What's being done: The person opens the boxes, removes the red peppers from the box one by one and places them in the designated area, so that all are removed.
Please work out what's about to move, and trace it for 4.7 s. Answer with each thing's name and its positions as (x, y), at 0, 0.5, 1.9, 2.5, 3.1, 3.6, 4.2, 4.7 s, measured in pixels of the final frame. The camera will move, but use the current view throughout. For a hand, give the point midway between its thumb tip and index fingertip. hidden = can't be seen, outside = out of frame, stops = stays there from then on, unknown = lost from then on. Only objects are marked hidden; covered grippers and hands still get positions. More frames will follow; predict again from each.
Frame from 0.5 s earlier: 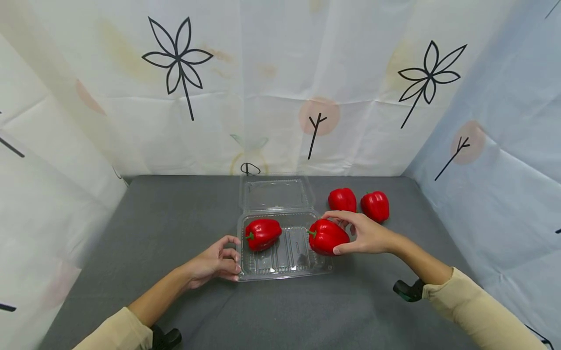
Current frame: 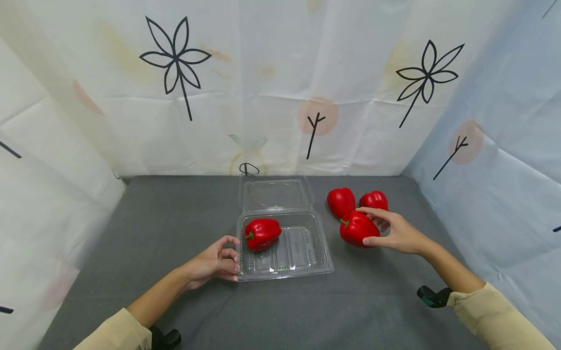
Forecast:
red bell pepper: (359, 229) (377, 231) (384, 236) stops
right hand: (362, 228) (381, 229) (381, 224) (331, 214) (287, 223) (272, 225) (264, 233) (262, 235)

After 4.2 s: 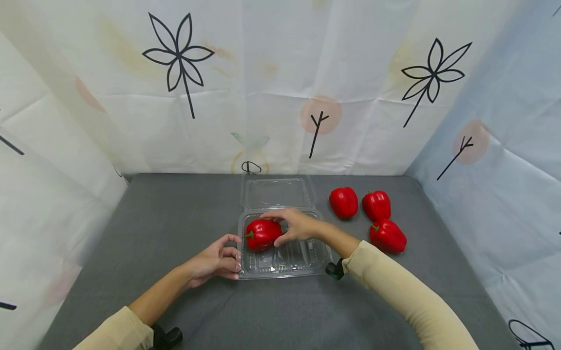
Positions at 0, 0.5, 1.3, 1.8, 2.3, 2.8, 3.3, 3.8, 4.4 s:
red bell pepper: (263, 234) (262, 237) (270, 232) (289, 229) (314, 218) (337, 211) (349, 218) (350, 228) (350, 231)
right hand: (265, 232) (264, 234) (271, 230) (291, 227) (318, 216) (341, 210) (355, 216) (354, 227) (355, 231)

